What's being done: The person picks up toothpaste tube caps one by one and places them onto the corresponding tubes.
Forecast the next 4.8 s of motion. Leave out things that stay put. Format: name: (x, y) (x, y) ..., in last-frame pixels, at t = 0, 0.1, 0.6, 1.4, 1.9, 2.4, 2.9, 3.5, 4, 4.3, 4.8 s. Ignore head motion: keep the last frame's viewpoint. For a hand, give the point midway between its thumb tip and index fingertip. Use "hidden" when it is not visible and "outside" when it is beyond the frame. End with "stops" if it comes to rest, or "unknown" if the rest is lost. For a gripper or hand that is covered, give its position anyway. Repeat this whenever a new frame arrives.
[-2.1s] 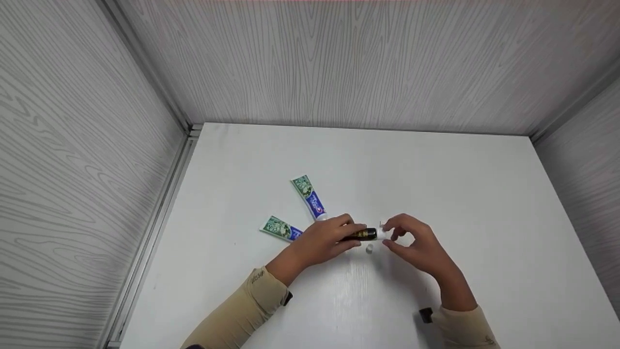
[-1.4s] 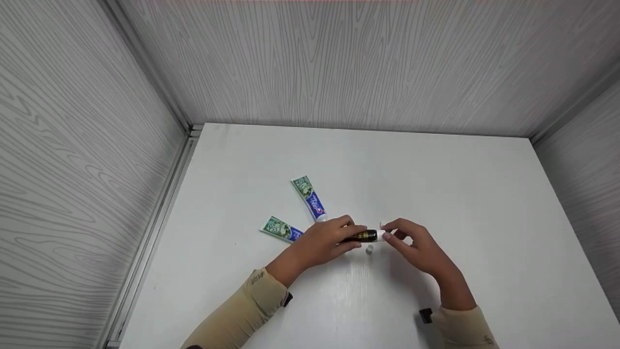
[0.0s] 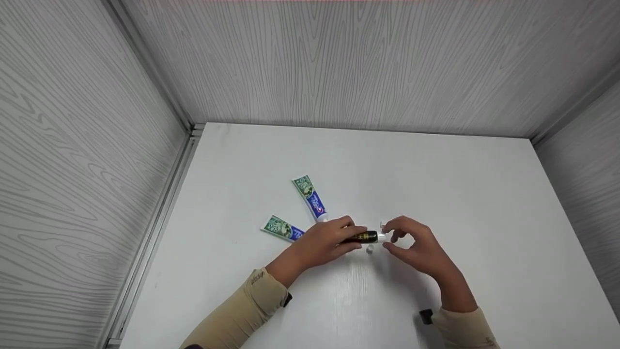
black toothpaste tube: (349, 236) (349, 235) (349, 236) (349, 236) (349, 236) (349, 237) (349, 238) (349, 239) (350, 240) (350, 241) (345, 250)
large white tube cap: (382, 237) (382, 236) (382, 235) (382, 237) (382, 237) (382, 238) (382, 239) (382, 240) (382, 240) (383, 241) (377, 252)
left hand: (360, 234) (360, 234) (360, 233) (359, 235) (360, 234) (360, 236) (360, 236) (361, 237) (360, 238) (361, 239) (355, 249)

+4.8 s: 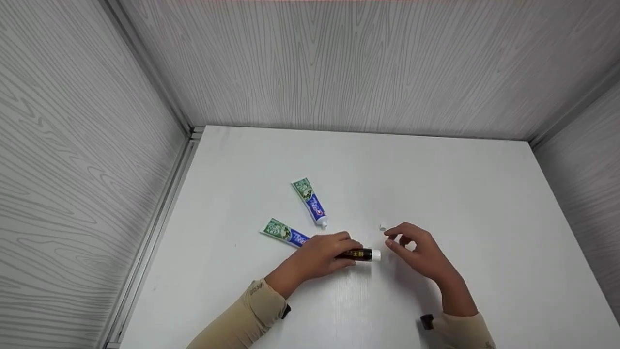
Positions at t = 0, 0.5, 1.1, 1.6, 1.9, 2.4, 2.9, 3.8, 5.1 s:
black toothpaste tube: (344, 253) (339, 267) (335, 269) stops
green and blue toothpaste tube: (291, 236) (291, 236) (291, 236) (291, 236) (291, 236) (291, 236) (291, 236) (293, 237) (307, 231)
large white tube cap: (376, 255) (371, 274) (367, 280) stops
left hand: (354, 252) (349, 268) (346, 271) (344, 272) (344, 271) (338, 258) (318, 240) (306, 239) (323, 227)
right hand: (380, 235) (387, 228) (384, 231) (376, 239) (373, 242) (370, 245) (368, 246) (367, 247) (367, 241)

